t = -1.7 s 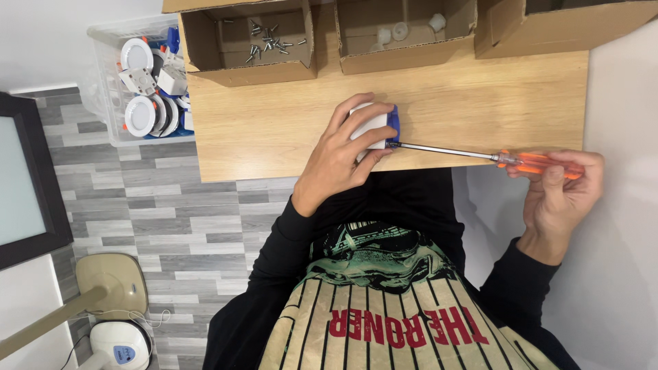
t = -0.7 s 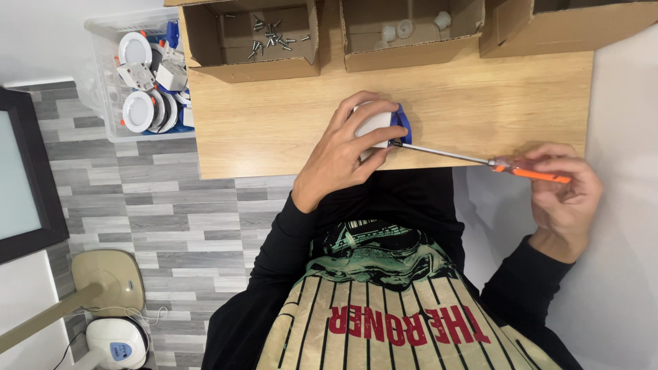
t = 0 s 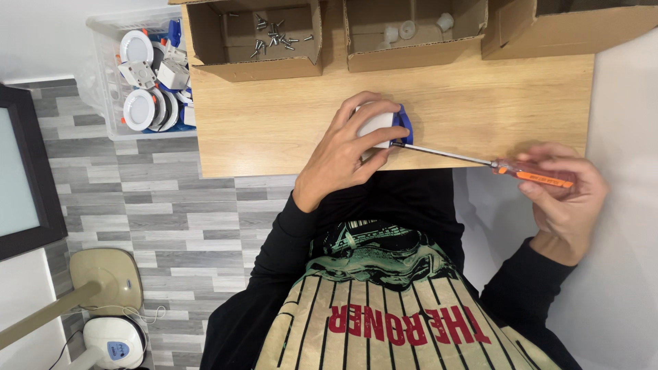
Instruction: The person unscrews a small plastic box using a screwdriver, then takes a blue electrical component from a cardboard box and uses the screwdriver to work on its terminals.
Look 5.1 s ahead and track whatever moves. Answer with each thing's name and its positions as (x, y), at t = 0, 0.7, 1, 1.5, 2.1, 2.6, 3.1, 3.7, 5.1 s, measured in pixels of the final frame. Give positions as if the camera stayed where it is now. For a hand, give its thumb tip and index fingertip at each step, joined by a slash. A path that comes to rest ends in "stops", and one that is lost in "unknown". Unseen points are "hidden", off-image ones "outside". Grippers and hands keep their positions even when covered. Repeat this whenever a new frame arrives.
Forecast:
orange-handled screwdriver: (488, 163) (488, 164) (486, 167) (489, 164) (490, 161) (491, 164) (488, 167) (487, 163) (497, 117)
small metal screw: hidden hidden hidden hidden (395, 144) (395, 145) (393, 145) (394, 143) (256, 30)
left hand: (391, 144)/(407, 134) (391, 145)/(406, 135) (394, 147)/(406, 136) (396, 146)/(406, 136) (395, 145)/(407, 135) (391, 145)/(403, 138) (391, 145)/(399, 137) (390, 143)/(397, 139) (254, 30)/(243, 47)
right hand: (524, 187)/(543, 166) (522, 187)/(544, 165) (534, 161)/(526, 161) (533, 185)/(536, 159) (526, 181)/(546, 170) (533, 172)/(544, 169) (540, 162)/(535, 162) (543, 158)/(531, 159) (531, 130)/(545, 133)

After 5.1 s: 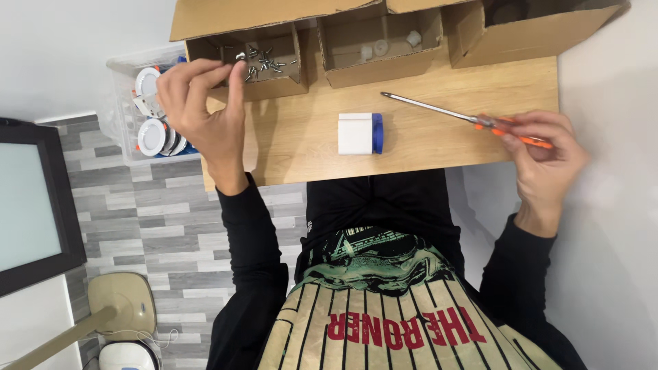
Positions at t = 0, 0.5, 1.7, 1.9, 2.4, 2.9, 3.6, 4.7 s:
orange-handled screwdriver: (469, 119) (436, 108) (435, 117) (435, 117) (435, 117) (416, 108) (509, 3) outside
blue and black socket with flip lid: (377, 134) (378, 141) (386, 150) (395, 146) (279, 41) (49, 39) (115, 0) outside
left hand: (239, 57)/(230, 72) (384, 160)/(387, 115) (401, 188)/(403, 138) (407, 189)/(408, 133) (294, 135)/(232, 18) outside unknown
right hand: (503, 129)/(515, 131) (463, 121)/(471, 108) (402, 135)/(405, 121) (413, 120)/(419, 122) (632, 20)/(618, 32) (401, 130)/(408, 107) (526, 25)/(522, 6) outside

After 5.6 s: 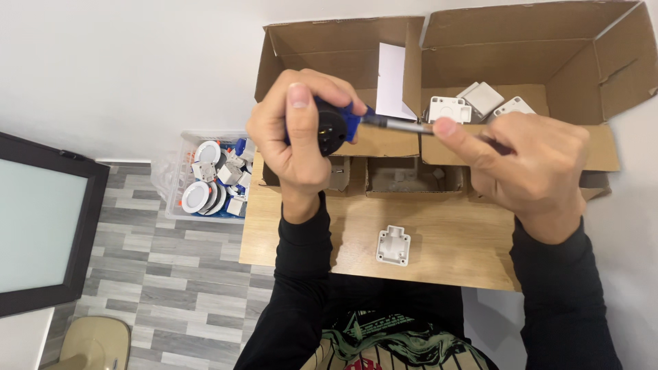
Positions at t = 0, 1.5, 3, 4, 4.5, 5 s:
orange-handled screwdriver: (463, 136) (488, 98) (463, 141) (440, 135) (451, 139) (463, 126)
blue and black socket with flip lid: (331, 125) (365, 75) (357, 106) (359, 98) (363, 101) (324, 89)
left hand: (299, 88)/(343, 104) (333, 58)/(359, 53) (324, 68)/(361, 86) (333, 53)/(369, 79) (326, 66)/(365, 75) (289, 64)/(314, 61)
right hand: (498, 110)/(442, 127) (489, 100)/(468, 103) (458, 135)/(431, 136) (445, 126)/(399, 125) (464, 128)/(402, 134) (471, 114)/(432, 119)

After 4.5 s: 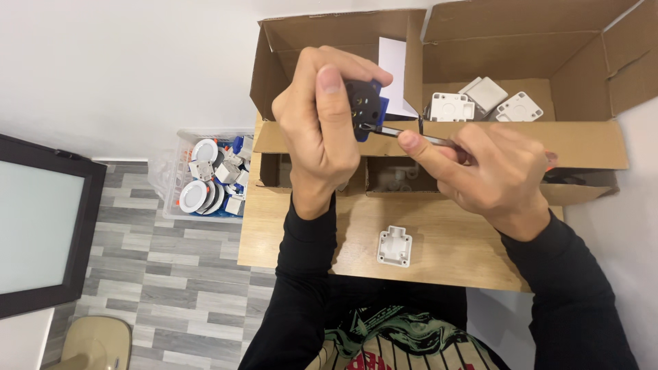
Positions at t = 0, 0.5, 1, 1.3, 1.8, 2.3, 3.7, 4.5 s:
orange-handled screwdriver: (458, 147) (469, 133) (487, 110) (492, 114) (493, 116) (496, 112) (590, 94) (517, 130)
blue and black socket with flip lid: (364, 108) (323, 96) (317, 86) (320, 85) (318, 95) (331, 108) (462, 133) (451, 113)
left hand: (325, 72)/(366, 79) (286, 71)/(312, 65) (351, 109)/(307, 46) (358, 105)/(310, 39) (368, 115)/(295, 47) (340, 152)/(314, 65) (458, 95)/(515, 90) (437, 78)/(488, 56)
right hand: (468, 132)/(405, 138) (476, 116)/(436, 122) (486, 103)/(477, 94) (495, 106)/(488, 88) (503, 110)/(492, 88) (501, 111)/(495, 83) (573, 104)/(511, 109) (427, 154)/(478, 94)

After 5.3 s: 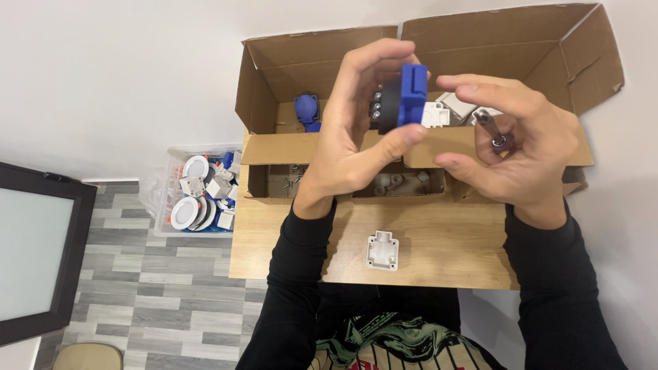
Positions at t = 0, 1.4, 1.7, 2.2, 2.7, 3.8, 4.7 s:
orange-handled screwdriver: (496, 136) (513, 126) (510, 128) (507, 130) (507, 122) (506, 134) (502, 126)
blue and black socket with flip lid: (401, 100) (420, 103) (433, 112) (419, 118) (434, 114) (426, 121) (431, 120)
left hand: (423, 130)/(407, 50) (425, 134)/(410, 68) (433, 147)/(417, 82) (420, 140)/(423, 85) (443, 157)/(415, 75) (422, 133)/(434, 85) (420, 127)/(437, 98)
right hand: (436, 150)/(467, 91) (474, 126)/(484, 76) (448, 130)/(478, 79) (447, 132)/(461, 104) (464, 119)/(472, 94) (442, 135)/(460, 112) (452, 124)/(466, 90)

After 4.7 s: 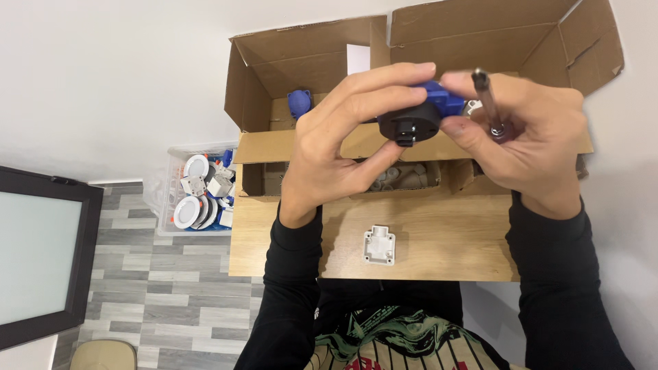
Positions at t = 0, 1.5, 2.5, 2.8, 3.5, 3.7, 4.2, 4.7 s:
orange-handled screwdriver: (493, 118) (397, 232) (470, 141) (485, 123) (475, 155) (485, 131) stops
white plastic socket housing: (379, 246) (376, 251) (407, 118) (397, 119) (396, 124) (399, 113) (415, 126) (416, 122)
blue and black socket with flip lid: (416, 115) (276, 108) (280, 119) stops
left hand: (405, 122)/(419, 93) (267, 86)/(254, 54) (419, 151)/(405, 60) (413, 137)/(398, 82) (400, 133)/(394, 56) (415, 152)/(389, 50) (427, 204)/(409, 69) (413, 147)/(407, 76)
right hand: (442, 117)/(455, 81) (386, 271)/(373, 237) (403, 183)/(441, 97) (444, 149)/(453, 68) (416, 166)/(432, 89) (434, 171)/(462, 56) (424, 152)/(444, 72) (459, 183)/(460, 54)

